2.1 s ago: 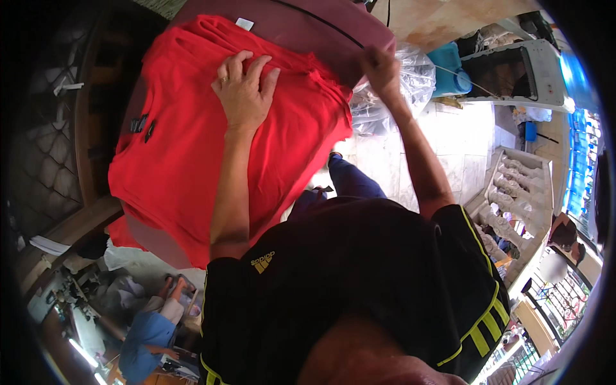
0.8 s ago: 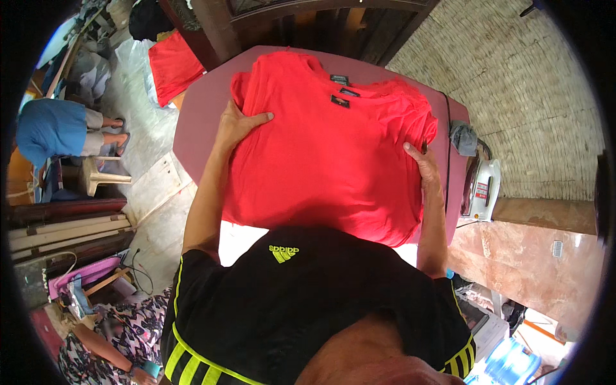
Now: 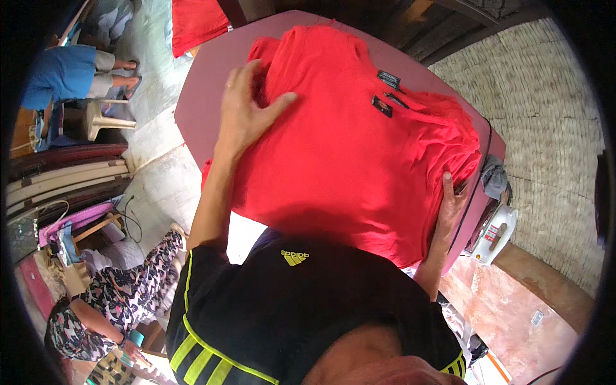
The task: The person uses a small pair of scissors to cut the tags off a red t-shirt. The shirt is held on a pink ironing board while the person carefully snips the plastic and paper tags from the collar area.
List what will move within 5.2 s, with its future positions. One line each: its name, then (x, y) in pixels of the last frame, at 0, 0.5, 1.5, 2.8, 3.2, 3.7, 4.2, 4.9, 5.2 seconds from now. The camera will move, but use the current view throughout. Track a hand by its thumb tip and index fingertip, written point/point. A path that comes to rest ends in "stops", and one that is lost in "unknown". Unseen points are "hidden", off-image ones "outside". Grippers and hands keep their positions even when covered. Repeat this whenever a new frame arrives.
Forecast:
stack of red t-shirts: (342, 149) (345, 146) (366, 194) (388, 176) (390, 165) (336, 142) (352, 155) (387, 276) (360, 176)
small metal scissors: (460, 188) (464, 187) hidden hidden (400, 234) hidden hidden hidden hidden
left hand: (293, 95)/(260, 64) (333, 150)/(342, 132) (216, 209)/(222, 184) (349, 99)/(373, 78) (388, 144)/(408, 141) (274, 94)/(283, 87) (296, 143)/(269, 125) (146, 240)/(60, 212) (330, 27)/outside
right hand: (445, 172)/(459, 163) (451, 174)/(465, 172) (445, 208)/(469, 192) (357, 229)/(358, 207) (380, 218)/(414, 192) (406, 200)/(423, 182) (395, 210)/(408, 186) (487, 212)/(510, 192) (505, 158)/(522, 146)

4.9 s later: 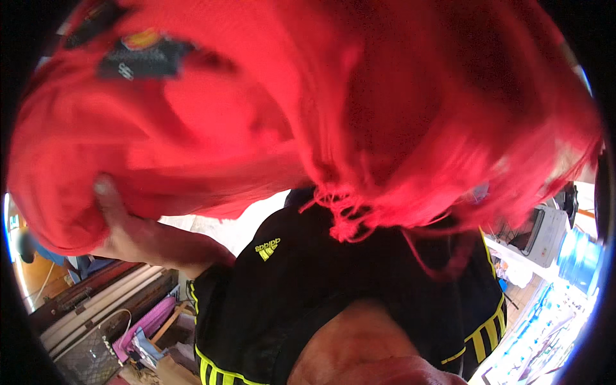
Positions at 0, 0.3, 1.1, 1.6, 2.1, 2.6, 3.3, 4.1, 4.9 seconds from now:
stack of red t-shirts: (308, 106) (274, 89) (302, 84) (300, 88) (290, 97) stops
small metal scissors: hidden hidden (432, 112) (351, 66) (373, 104) (352, 107) (347, 101) (370, 96) (370, 93)
left hand: (101, 160)/(62, 170) (171, 34)/(146, 32) (370, 68)/(375, 61) (312, 81)/(312, 77) (346, 111)/(342, 97) (330, 101)/(331, 98) (327, 98)/(328, 95) (347, 113)/(344, 103) (321, 92)/(320, 104)
right hand: (380, 14)/outside outside (413, 105)/(410, 103) (354, 73)/(349, 58) (364, 108)/(371, 94) (354, 114)/(357, 102) (352, 107)/(354, 100) (364, 100)/(368, 91) (361, 101)/(361, 89)

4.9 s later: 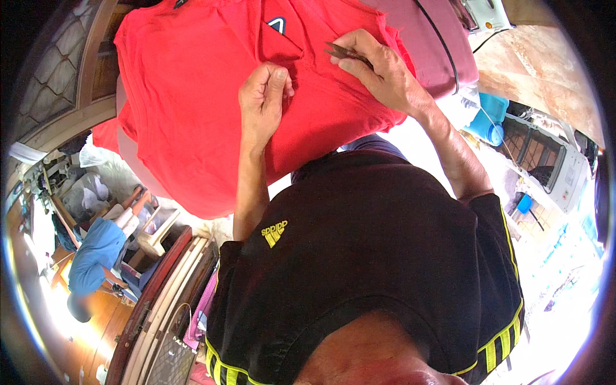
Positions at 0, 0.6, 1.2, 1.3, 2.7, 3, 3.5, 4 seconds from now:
small metal scissors: (346, 54) (314, 68) (322, 61) (316, 68) (313, 54) (310, 53) (317, 50) (320, 50)
left hand: (282, 70)/(288, 83) (278, 60)/(284, 76) (297, 72)/(294, 70) (294, 72)/(292, 71) (291, 52)/(290, 48) (290, 51)/(289, 47) (264, 89)/(264, 86) (266, 64)/(269, 62)
right hand: (337, 68)/(333, 51) (326, 74)/(313, 59) (325, 67)/(317, 52) (325, 73)/(314, 62) (321, 62)/(319, 48) (313, 60)/(317, 49) (320, 53)/(292, 36) (317, 57)/(308, 43)

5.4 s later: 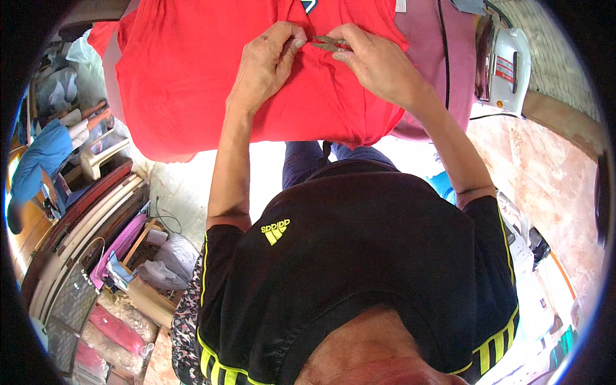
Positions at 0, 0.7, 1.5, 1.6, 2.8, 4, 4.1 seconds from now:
small metal scissors: (329, 43) (335, 37) (341, 34) (339, 32) (345, 82) (327, 60) (327, 60)
left hand: (298, 42)/(298, 38) (312, 55)/(309, 49) (297, 108)/(292, 95) (307, 88)/(302, 74) (292, 80)/(296, 70) (306, 58)/(302, 56) (305, 57)/(302, 56)
right hand: (335, 54)/(337, 40) (338, 45)/(332, 31) (343, 42)/(336, 31) (342, 41)/(335, 30) (351, 78)/(341, 67) (334, 67)/(336, 57) (335, 67)/(336, 57)

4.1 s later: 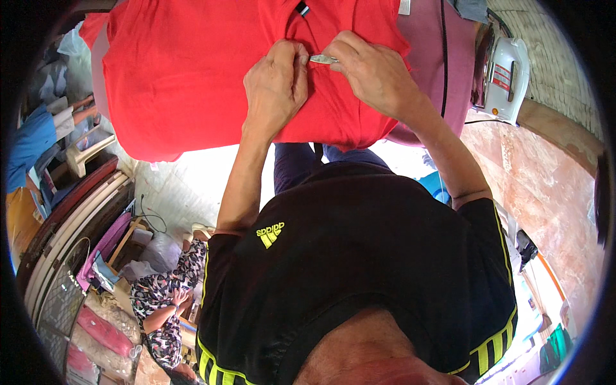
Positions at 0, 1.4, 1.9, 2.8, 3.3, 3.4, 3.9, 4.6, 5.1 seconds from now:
stack of red t-shirts: (252, 69) (247, 52) (248, 53) (254, 39) (252, 40) (251, 42) (251, 38) (244, 35) (244, 35)
small metal scissors: (324, 60) (328, 39) (327, 37) (346, 26) (351, 31) (351, 28) (373, 33) (355, 51) (355, 41)
left hand: (302, 56)/(299, 54) (309, 51)/(308, 38) (306, 52)/(307, 39) (311, 40)/(308, 36) (320, 48)/(313, 42) (312, 46)/(309, 43) (313, 31)/(309, 44) (316, 47)/(320, 44) (322, 48)/(324, 38)
right hand: (332, 68)/(333, 57) (336, 43)/(331, 39) (333, 38)/(327, 38) (327, 36)/(323, 14) (330, 37)/(328, 18) (330, 36)/(329, 19) (342, 28)/(354, 10) (321, 48)/(326, 40) (331, 34)/(331, 39)

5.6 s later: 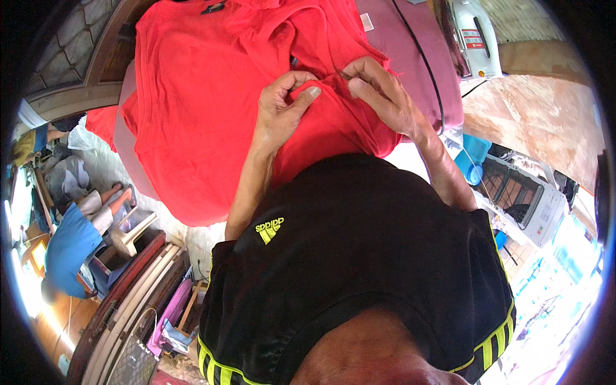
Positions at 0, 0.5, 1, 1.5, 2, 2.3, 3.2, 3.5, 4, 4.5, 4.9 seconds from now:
stack of red t-shirts: (252, 102) (253, 102) (252, 103) (251, 104) (251, 105) (252, 104) (255, 110) (258, 110) (259, 111) (260, 118) (262, 118)
small metal scissors: (348, 80) (347, 100) (339, 94) (335, 88) (332, 85) (340, 90) (345, 67) (347, 78) (326, 88) (333, 82) (345, 106)
right hand: (349, 85)/(347, 77) (351, 106)/(351, 97) (344, 103)/(341, 94) (335, 96)/(337, 86) (334, 95)/(334, 84) (335, 99)/(336, 88) (334, 73)/(332, 56) (339, 78)/(336, 62) (336, 94)/(334, 83) (339, 88)/(333, 77) (348, 97)/(339, 92)

